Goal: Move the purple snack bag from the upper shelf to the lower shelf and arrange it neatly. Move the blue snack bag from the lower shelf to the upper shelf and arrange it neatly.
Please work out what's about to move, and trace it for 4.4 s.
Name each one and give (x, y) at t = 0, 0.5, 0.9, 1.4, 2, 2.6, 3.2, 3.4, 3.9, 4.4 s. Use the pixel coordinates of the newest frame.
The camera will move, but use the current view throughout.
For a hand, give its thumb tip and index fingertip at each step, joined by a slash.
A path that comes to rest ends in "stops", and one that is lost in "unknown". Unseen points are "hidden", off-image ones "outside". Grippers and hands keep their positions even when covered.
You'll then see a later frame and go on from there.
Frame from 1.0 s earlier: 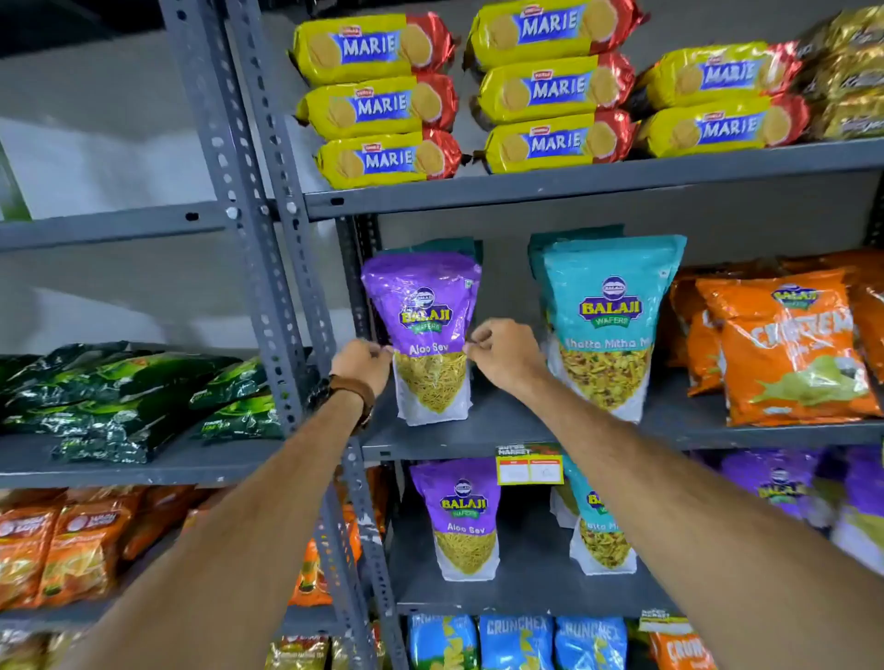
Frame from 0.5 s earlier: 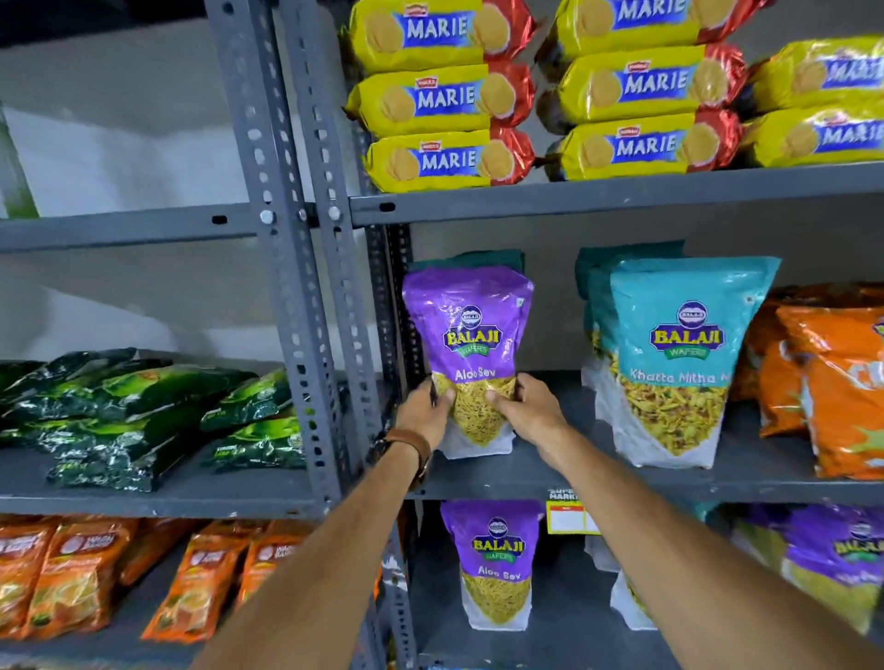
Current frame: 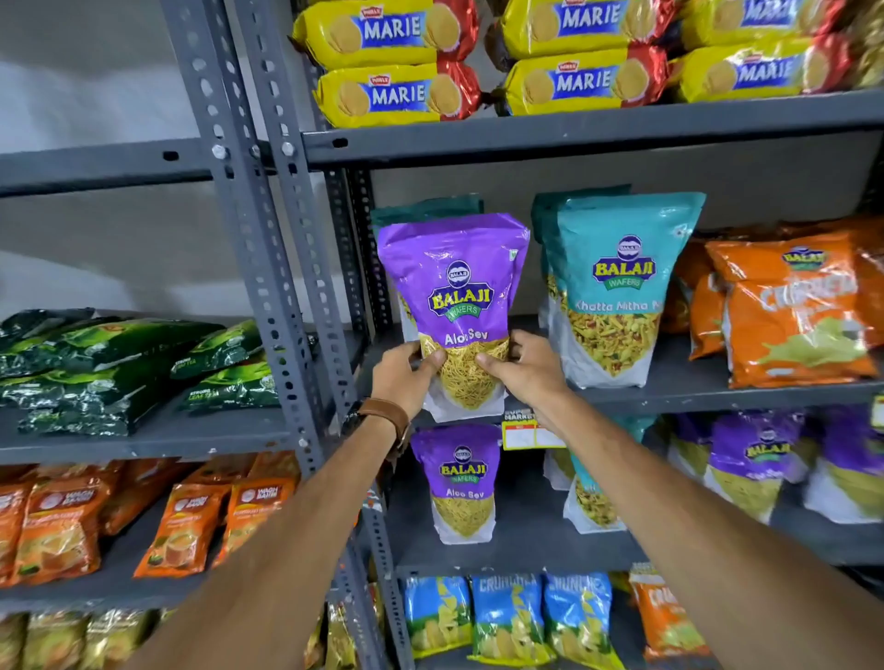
purple Balaji Aloo Sev bag: (459, 318) (628, 399) (712, 466) (724, 513) (695, 480) (690, 475) stops
teal Balaji Khatta Mitha bag: (594, 490) (594, 490) (594, 490) (594, 490) (594, 490) (594, 490) (604, 466) (602, 466) (595, 501) (593, 556)
left hand: (442, 354)/(440, 354) (605, 436)/(590, 432) (685, 500)/(675, 500) (702, 541)/(691, 542) (679, 501)/(666, 501) (674, 498)/(662, 488) (592, 487)/(568, 476) (593, 486)/(587, 486) (579, 526)/(581, 542) (582, 607)/(587, 582)
right hand: (472, 360)/(486, 351) (635, 447)/(645, 434) (715, 515)/(727, 509) (729, 556)/(738, 553) (703, 510)/(709, 504) (700, 499)/(715, 499) (613, 491)/(622, 472) (606, 486)/(615, 471) (600, 527)/(608, 512) (608, 577)/(621, 549)

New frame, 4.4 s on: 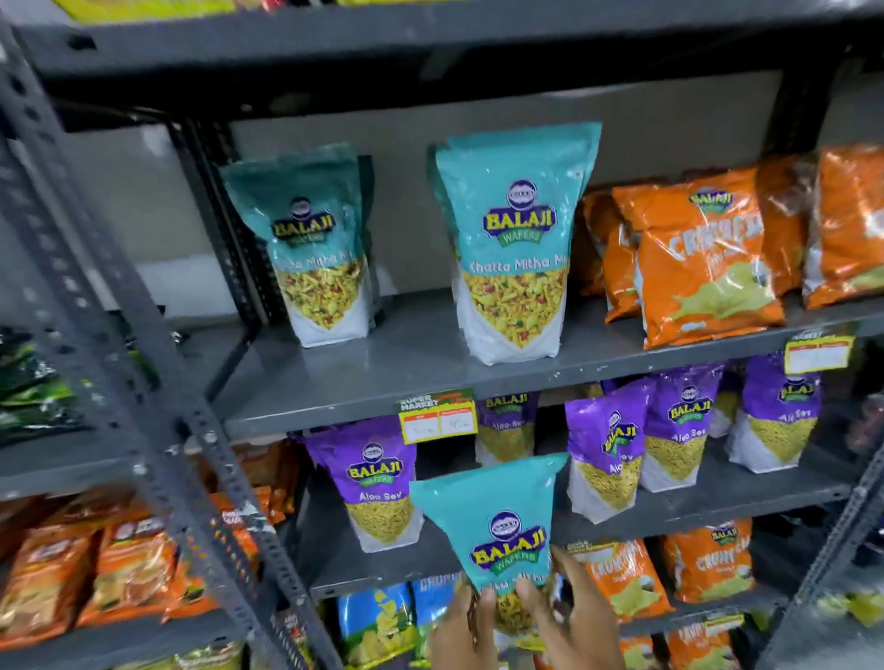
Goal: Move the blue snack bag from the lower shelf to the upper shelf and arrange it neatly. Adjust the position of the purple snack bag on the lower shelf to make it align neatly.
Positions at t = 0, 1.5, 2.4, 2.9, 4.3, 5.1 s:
purple Balaji Aloo Sev bag: (608, 450) (608, 450) (608, 450) (608, 450) (558, 448) (518, 457)
teal Balaji Khatta Mitha bag: (504, 555) (312, 274) (312, 277) (302, 285) stops
left hand: (499, 611)/(501, 584) (270, 290)/(285, 306) (268, 298)/(278, 300) (400, 389)/(406, 396) (548, 495)/(543, 486) (505, 502)/(500, 486)
right hand: (519, 578)/(537, 540) (297, 280)/(334, 287) (291, 287)/(335, 281) (417, 387)/(415, 383) (592, 478)/(584, 468) (554, 495)/(554, 485)

